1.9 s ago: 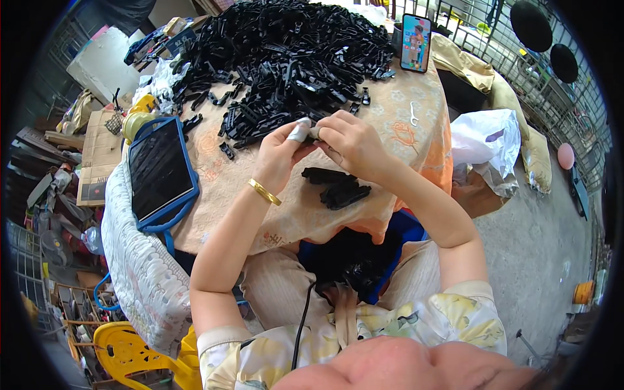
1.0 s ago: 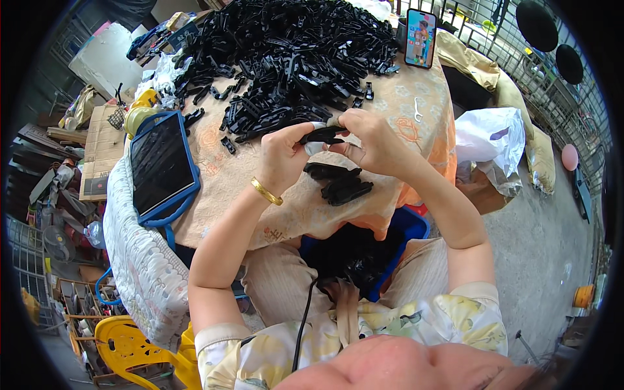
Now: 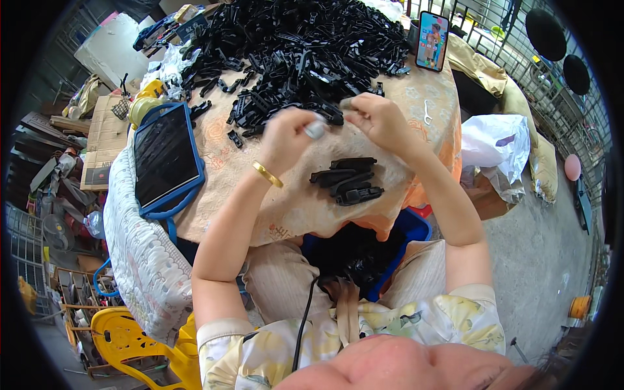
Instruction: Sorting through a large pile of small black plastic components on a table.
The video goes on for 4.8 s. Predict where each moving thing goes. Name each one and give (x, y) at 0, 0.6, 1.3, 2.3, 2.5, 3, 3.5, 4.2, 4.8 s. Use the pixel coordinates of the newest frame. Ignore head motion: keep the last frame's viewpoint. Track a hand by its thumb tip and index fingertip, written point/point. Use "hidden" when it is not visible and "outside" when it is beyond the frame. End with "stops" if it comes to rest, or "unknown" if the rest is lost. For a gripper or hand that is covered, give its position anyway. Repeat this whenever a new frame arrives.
black plastic clip: hidden (282, 111) (320, 121) (335, 134) (335, 132) (338, 159) stops
black plastic clip: hidden hidden hidden hidden hidden (299, 136) (307, 134) (321, 111) (320, 122)
left hand: (320, 134)/(320, 123) (290, 117)/(283, 105) (321, 131)/(322, 108) (330, 144)/(331, 123) (331, 142)/(331, 125) (292, 117)/(288, 104) (298, 144)/(298, 128) (312, 121)/(317, 112) (321, 126)/(326, 122)
right hand: (347, 122)/(346, 111) (350, 126)/(346, 109) (335, 130)/(342, 116) (344, 144)/(347, 133) (342, 147)/(345, 135) (346, 162)/(356, 150) (321, 136)/(324, 125) (327, 127)/(327, 103) (330, 128)/(327, 122)

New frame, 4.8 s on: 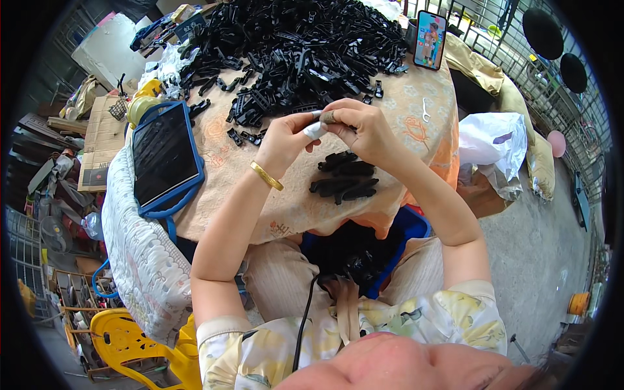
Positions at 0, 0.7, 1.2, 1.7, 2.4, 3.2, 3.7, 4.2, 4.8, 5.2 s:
black plastic clip: (321, 120) (331, 129) (335, 130) (358, 164) stops
left hand: (322, 123)/(326, 120) (327, 137)/(328, 117) (331, 140)/(329, 121) (339, 136)/(342, 143) (317, 126)/(326, 119) (326, 131)/(330, 110) (331, 140)/(333, 120) (333, 137)/(331, 114) (331, 139)/(330, 120) (336, 142)/(334, 124)
right hand: (331, 126)/(328, 119) (339, 145)/(337, 124) (343, 143)/(347, 127) (352, 128)/(353, 117) (367, 109)/(358, 95) (335, 135)/(338, 113) (345, 144)/(346, 124) (342, 136)/(347, 123) (343, 145)/(348, 129) (350, 144)/(356, 133)

